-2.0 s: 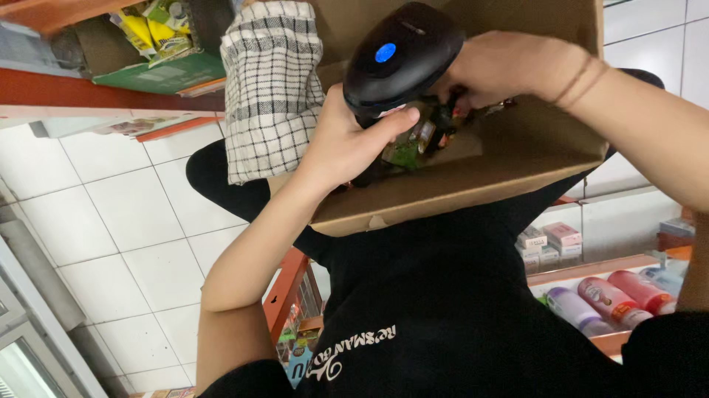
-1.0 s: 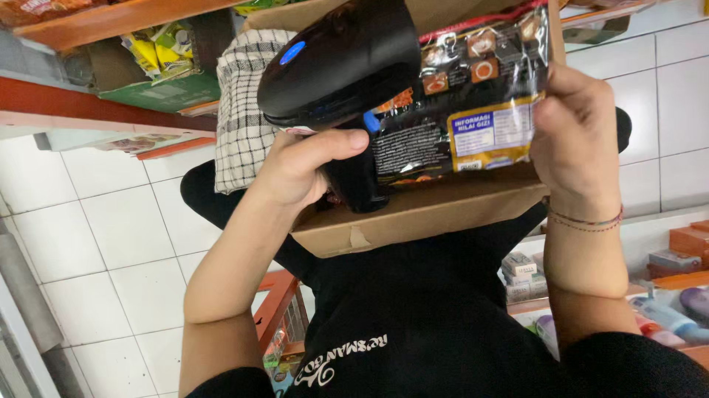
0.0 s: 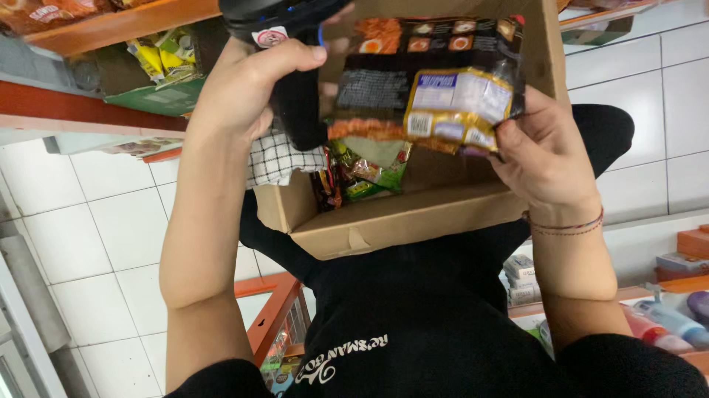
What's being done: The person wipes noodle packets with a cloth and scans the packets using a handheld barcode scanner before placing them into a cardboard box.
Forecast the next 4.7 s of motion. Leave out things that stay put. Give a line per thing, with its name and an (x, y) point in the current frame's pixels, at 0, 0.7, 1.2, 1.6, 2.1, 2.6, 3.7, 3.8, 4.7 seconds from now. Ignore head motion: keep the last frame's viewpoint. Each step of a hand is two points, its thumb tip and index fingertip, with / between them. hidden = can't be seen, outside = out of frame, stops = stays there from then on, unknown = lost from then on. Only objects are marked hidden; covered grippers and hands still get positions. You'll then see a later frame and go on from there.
black barcode scanner: (290, 44) (354, 89) (341, 97) (338, 94) (413, 153) (422, 181) (391, 153) (319, 139) outside
black and orange noodle packet: (427, 84) (448, 65) (441, 64) (458, 71) (491, 56) (519, 58) (420, 1) (407, 20) outside
left hand: (309, 61)/(331, 9) (371, 132)/(380, 79) (368, 150)/(375, 96) (361, 154)/(371, 87) (402, 192)/(398, 134) (408, 215)/(399, 171) (401, 190)/(398, 128) (359, 182)/(323, 82) (284, 49)/outside
right hand: (504, 127)/(478, 98) (457, 128)/(461, 108) (452, 140)/(451, 107) (438, 155)/(427, 120) (533, 71)/(523, 30) (554, 55)/(553, 23) (473, 97)/(467, 17) (453, 90)/outside outside

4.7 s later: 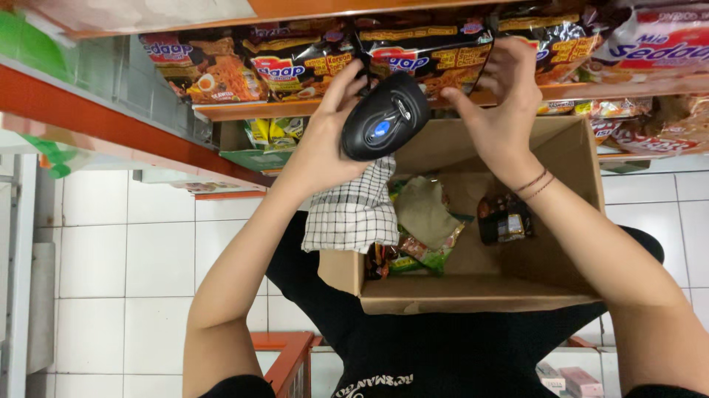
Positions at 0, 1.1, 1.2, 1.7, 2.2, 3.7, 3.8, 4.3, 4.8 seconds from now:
black barcode scanner: (384, 117) (394, 140) (393, 140) (393, 155) (389, 155) (391, 144) (391, 146) (389, 138) (391, 125)
black and orange noodle packet: (427, 55) (426, 67) (424, 68) (419, 76) (424, 76) (421, 77) (422, 77) (425, 76) (422, 61)
left hand: (377, 153)/(385, 109) (382, 163)/(385, 97) (378, 163)/(381, 99) (374, 175)/(383, 117) (371, 173)/(380, 112) (369, 172)/(379, 105) (373, 173)/(382, 106) (380, 167)/(383, 108) (385, 154)/(388, 102)
right hand: (447, 89)/(490, 50) (466, 89)/(503, 69) (457, 97)/(492, 72) (450, 108)/(482, 72) (454, 105)/(487, 76) (452, 111)/(488, 75) (453, 110)/(489, 75) (456, 108)/(487, 72) (444, 89)/(479, 58)

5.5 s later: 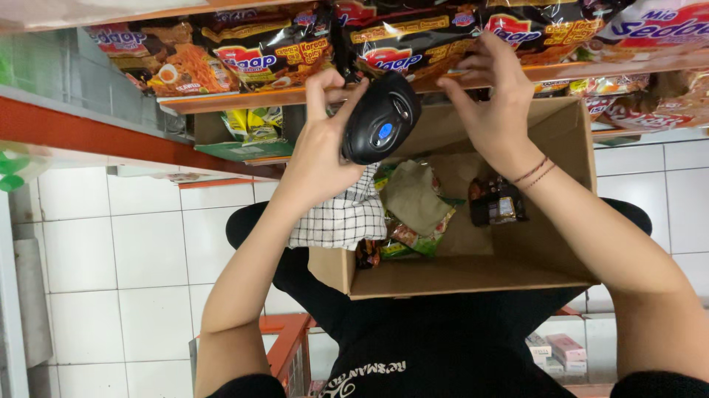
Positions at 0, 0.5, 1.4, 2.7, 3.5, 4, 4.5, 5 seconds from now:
black barcode scanner: (380, 119) (411, 134) (453, 231) stops
black and orange noodle packet: (412, 44) (409, 64) hidden hidden (390, 72) (391, 76) (317, 95) (312, 128)
black and orange noodle packet: (497, 201) (497, 201) (497, 201) (478, 205) (461, 168) (471, 134) (460, 140) (503, 105)
left hand: (365, 152)/(366, 85) (397, 169)/(396, 133) (423, 231)/(432, 216) (357, 107)/(413, 83) (369, 95)/(326, 45) (382, 91)/(341, 52) (325, 135)/(211, 102) (281, 165)/(259, 119)
right hand: (446, 79)/(483, 38) (480, 97)/(506, 74) (515, 185)/(519, 163) (475, 183)/(471, 178) (490, 140)/(491, 151) (505, 136)/(471, 106) (505, 182)/(477, 135) (572, 80)/(531, 55)

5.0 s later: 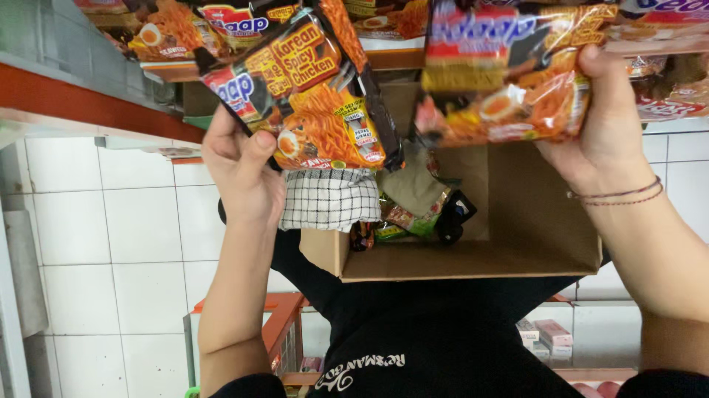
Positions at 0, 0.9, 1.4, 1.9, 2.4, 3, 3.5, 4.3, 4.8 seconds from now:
black and orange noodle packet: (305, 94) (504, 145) (523, 80) (557, 16) outside outside (557, 3) hidden hidden
black and orange noodle packet: (510, 72) outside outside (588, 9) (588, 9) (588, 9) (588, 9) hidden hidden
pale green cloth: (412, 182) (412, 182) (412, 182) (412, 182) (412, 182) (412, 182) (412, 182) (392, 189) (458, 147)
left hand: (272, 132)/(249, 85) (445, 144)/(473, 81) (475, 90)/(482, 8) (515, 51)/outside (502, 18)/(489, 2) (484, 17)/outside (463, 93)/(491, 60) (399, 178)/(407, 170) (417, 171)/(425, 138)
right hand: (585, 45)/(542, 19) (610, 47)/outside outside (576, 103)/(655, 18) outside outside (630, 42)/(666, 25) (502, 146)/(501, 135) (467, 175)/(489, 169)

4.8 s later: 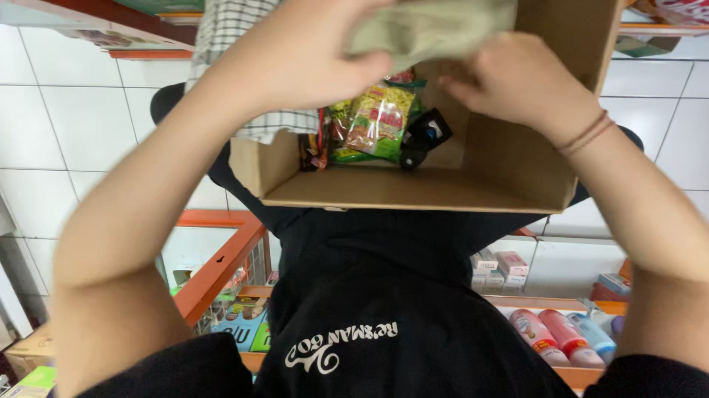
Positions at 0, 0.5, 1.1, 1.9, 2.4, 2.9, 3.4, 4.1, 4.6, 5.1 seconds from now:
black and orange noodle packet: (314, 142) (340, 127) (386, 101) (468, 91) (504, 50) outside (516, 11) (488, 13) (511, 22) (423, 29)
pale green cloth: (432, 31) (262, 57) (224, 49) (346, 95) (408, 105) (384, 72) (424, 125) (323, 73) (410, 144) (424, 134)
left hand: (373, 64)/(388, 15) (272, 104)/(258, 27) (244, 115)/(249, 36) (401, 157)/(394, 69) (436, 170)/(444, 106) (454, 147)/(439, 36) (473, 166)/(526, 144) (409, 144)/(402, 71) (403, 171)/(460, 164) (481, 168)/(506, 72)
right hand: (448, 85)/(476, 78) (347, 113)/(342, 101) (451, 91)/(424, 81) (616, 85)/(531, 5) (571, 61)/(510, 16) (499, 112)/(433, 61) (649, 52)/outside (647, 23)/outside (616, 5)/outside (476, 133)/(453, 80)

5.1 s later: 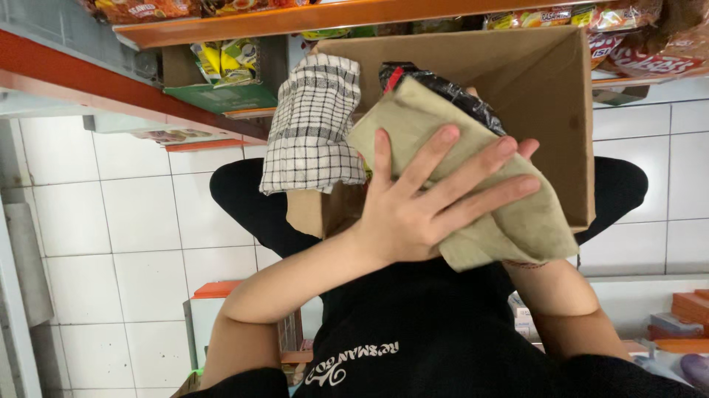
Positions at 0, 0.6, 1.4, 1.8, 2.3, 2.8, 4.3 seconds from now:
black and orange noodle packet: (449, 105) (516, 104) (525, 132) (486, 131) hidden hidden (486, 108)
pale green cloth: (465, 171) (462, 173) (387, 159) (390, 181) hidden hidden hidden
black and white checkered cloth: (314, 124) (314, 124) (314, 124) (324, 120) (456, 147) (463, 155) (465, 202)
left hand: (504, 195)/(513, 127) (479, 206)/(521, 187) (429, 205)/(435, 171) (332, 139)/(319, 60) (460, 195)/(440, 95) (430, 181)/(462, 145) (443, 208)/(481, 196)
right hand: (490, 173)/(464, 135) (628, 87)/(578, 42) (612, 123)/(576, 111) (559, 114)/(523, 95) (467, 152)/(432, 124) (531, 139)/(494, 86) (555, 138)/(501, 109)

